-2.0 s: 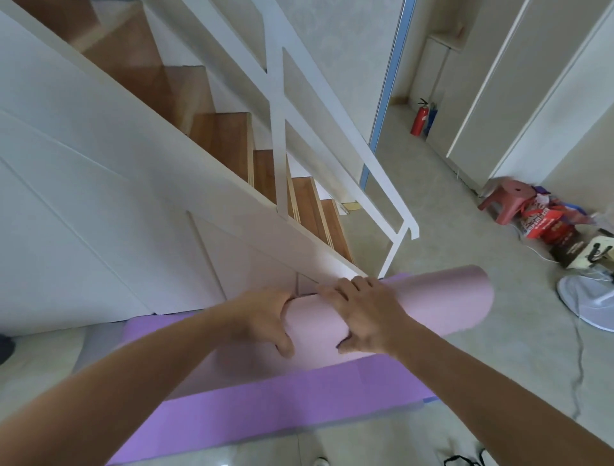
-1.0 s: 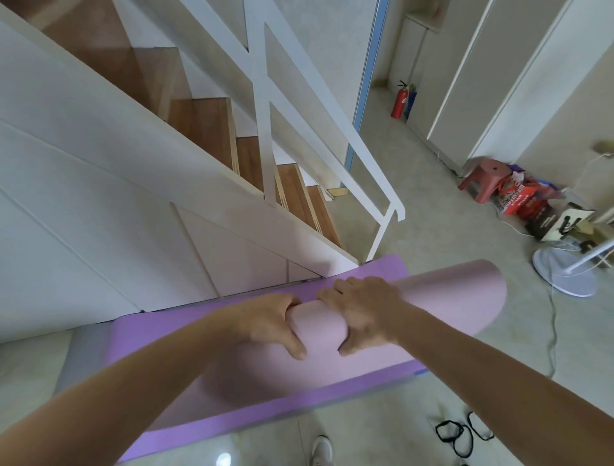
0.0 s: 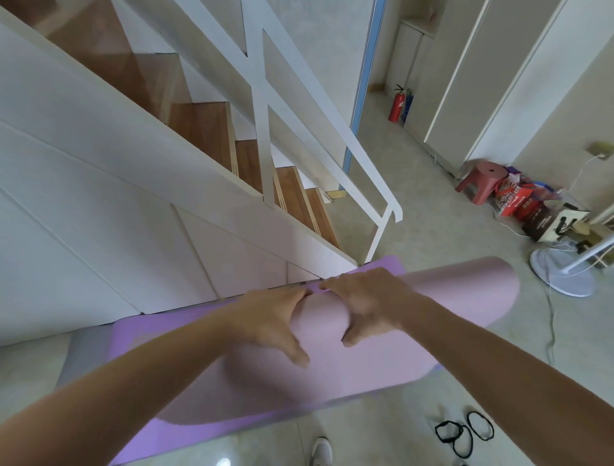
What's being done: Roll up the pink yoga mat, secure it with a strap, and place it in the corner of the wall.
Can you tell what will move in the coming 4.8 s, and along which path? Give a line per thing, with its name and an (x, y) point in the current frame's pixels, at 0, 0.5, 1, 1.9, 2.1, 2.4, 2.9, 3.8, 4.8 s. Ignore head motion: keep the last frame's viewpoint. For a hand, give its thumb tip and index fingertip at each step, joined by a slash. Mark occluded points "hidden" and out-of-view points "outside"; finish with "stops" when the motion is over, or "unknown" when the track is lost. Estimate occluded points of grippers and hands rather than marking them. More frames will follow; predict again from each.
pink yoga mat: (324, 341) (324, 348) (318, 347) (312, 332) (313, 335) (312, 335) (321, 353) (313, 348) (297, 330)
left hand: (309, 361)/(321, 310) (308, 360)/(321, 300) (304, 345)/(309, 282) (294, 341)/(292, 292) (299, 357)/(303, 295) (298, 343)/(299, 292) (306, 365)/(308, 306) (305, 359)/(306, 311) (292, 336)/(292, 280)
right hand: (343, 342)/(320, 286) (346, 349)/(324, 289) (340, 345)/(323, 287) (339, 355)/(315, 279) (338, 345)/(317, 291) (340, 358)/(311, 277) (348, 364)/(318, 287) (349, 350)/(314, 289) (333, 343)/(301, 266)

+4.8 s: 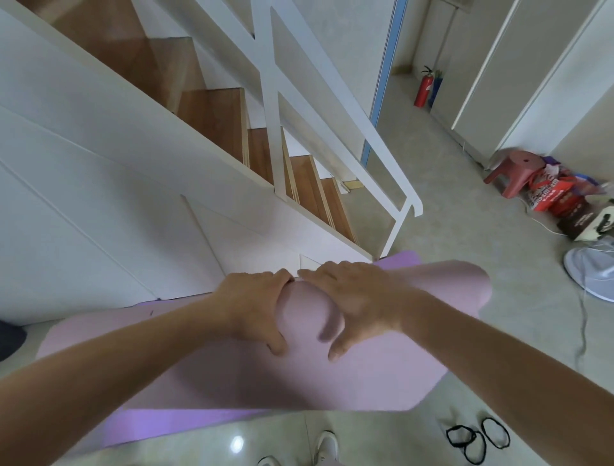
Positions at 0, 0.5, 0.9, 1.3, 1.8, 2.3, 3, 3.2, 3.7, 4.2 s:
pink yoga mat: (293, 341) (301, 332) (308, 341) (309, 343) (308, 346) (305, 337) (312, 346) (314, 338) (303, 325) (286, 310)
left hand: (287, 348)/(291, 285) (289, 360)/(306, 264) (287, 348)/(295, 300) (286, 372)/(305, 272) (290, 367)/(296, 307) (294, 351)/(308, 268) (306, 364)/(316, 269) (305, 354)/(301, 289) (306, 354)/(306, 277) (292, 306)/(295, 301)
right hand: (330, 359)/(301, 271) (334, 341)/(310, 279) (341, 365)/(308, 276) (344, 351)/(318, 281) (342, 366)/(311, 284) (347, 343)/(320, 275) (343, 344)/(321, 278) (341, 366)/(312, 273) (339, 334)/(309, 269) (329, 330)/(290, 260)

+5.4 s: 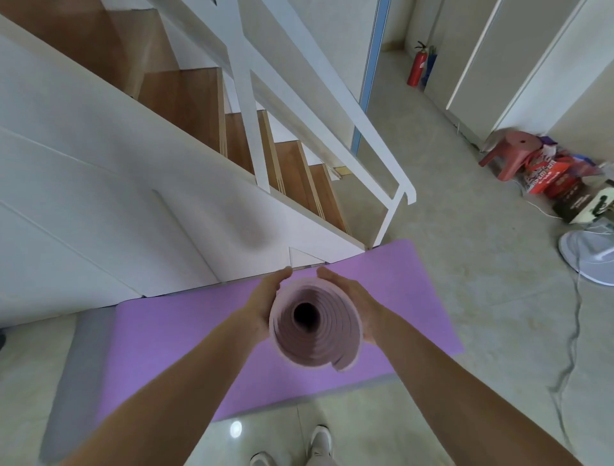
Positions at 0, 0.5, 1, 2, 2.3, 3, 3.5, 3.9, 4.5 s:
pink yoga mat: (315, 325) (293, 302) (293, 301) (294, 304) (339, 322) (389, 354) (385, 357) (381, 350) (365, 309)
black elastic loop strap: (453, 424) (453, 424) (453, 424) (453, 424) (453, 424) (453, 424) (458, 424) (444, 375) (381, 265)
left hand: (296, 272)/(300, 286) (277, 271)/(287, 282) (281, 273)/(290, 283) (298, 281)/(298, 287) (325, 345)/(340, 297) (427, 394)/(437, 376) (423, 398)/(431, 380) (425, 390)/(432, 374) (388, 292)/(387, 275)

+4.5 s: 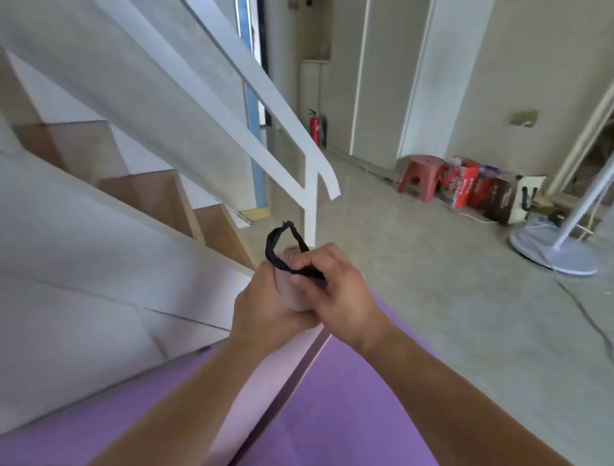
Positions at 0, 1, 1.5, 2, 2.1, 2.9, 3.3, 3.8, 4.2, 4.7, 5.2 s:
pink yoga mat: (273, 380) (92, 384) (66, 403) (50, 394) (25, 404) (67, 389) (49, 392) (55, 388) (50, 397) (37, 438) (56, 400)
black elastic loop strap: (291, 252) (165, 301) (142, 307) (101, 283) (72, 304) (163, 250) (91, 322) (93, 313) (74, 283) (41, 274) (90, 290)
left hand: (325, 315)/(311, 270) (109, 337)/(48, 283) (91, 321)/(88, 276) (66, 309)/(62, 279) (48, 314)/(57, 295) (66, 324)/(70, 271) (35, 301)/(40, 284) (85, 307)/(72, 266) (91, 319)/(68, 255) (45, 324)/(40, 313) (73, 320)/(81, 264)
right hand: (298, 279)/(292, 266) (145, 244)/(135, 260) (111, 242)/(127, 255) (90, 265)/(71, 254) (46, 268)/(58, 268) (149, 218)/(156, 225) (95, 283)/(104, 305) (79, 275)/(83, 307) (53, 240)/(56, 250) (64, 260)/(60, 277) (55, 275)/(64, 276)

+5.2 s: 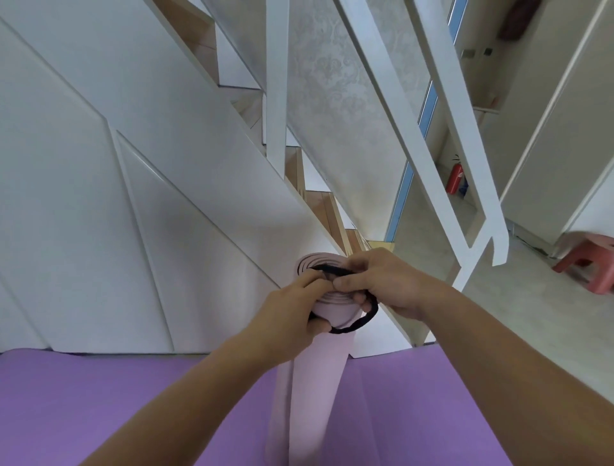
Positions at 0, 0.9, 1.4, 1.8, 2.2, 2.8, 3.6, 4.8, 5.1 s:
pink yoga mat: (315, 370) (304, 369) (311, 369) (307, 370) (313, 360) (306, 369) (312, 361) (299, 374) (289, 382)
black elastic loop strap: (345, 300) (317, 328) (325, 342) (316, 339) (325, 322) (315, 329) (330, 326) (315, 364) (292, 374)
left hand: (327, 316)/(340, 278) (290, 343)/(303, 307) (301, 326)/(319, 291) (312, 334)/(307, 298) (327, 319)/(315, 259) (292, 304)/(296, 282) (309, 302)/(308, 301) (295, 342)/(291, 310) (330, 320)/(317, 262)
right hand: (333, 283)/(333, 284) (345, 279)/(357, 289) (345, 333)/(349, 342) (334, 320)/(341, 333) (358, 260)/(358, 245) (308, 333)/(323, 291) (306, 256)/(306, 243) (289, 274)/(291, 251) (332, 238)/(320, 236)

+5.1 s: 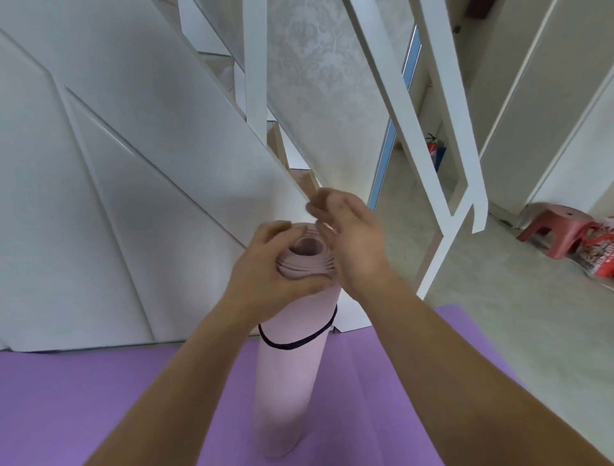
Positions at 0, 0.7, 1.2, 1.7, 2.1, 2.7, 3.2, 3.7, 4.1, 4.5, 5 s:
pink yoga mat: (293, 351) (291, 341) (276, 333) (267, 326) (257, 318) (231, 335) (208, 345) (215, 341) (214, 336) (209, 337) (228, 343)
black elastic loop strap: (296, 342) (287, 349) (273, 351) (264, 364) (254, 353) (226, 372) (209, 382) (220, 380) (222, 378) (222, 379) (230, 384)
left hand: (333, 283)/(314, 225) (336, 260)/(301, 243) (297, 272)/(287, 251) (290, 278)/(257, 260) (252, 248)/(258, 225) (218, 263)/(229, 240) (243, 247)/(204, 228) (239, 267)/(209, 237) (239, 259)/(215, 238) (233, 265)/(212, 245) (239, 242)/(240, 263)
right hand: (330, 198)/(316, 196) (311, 355)/(321, 363) (307, 332)/(308, 335) (301, 316)/(299, 323) (284, 315)/(284, 327) (281, 321)/(276, 331) (246, 345)/(243, 351) (260, 373)/(257, 380) (258, 353)/(257, 354) (256, 349)/(257, 349) (232, 225)/(236, 237)

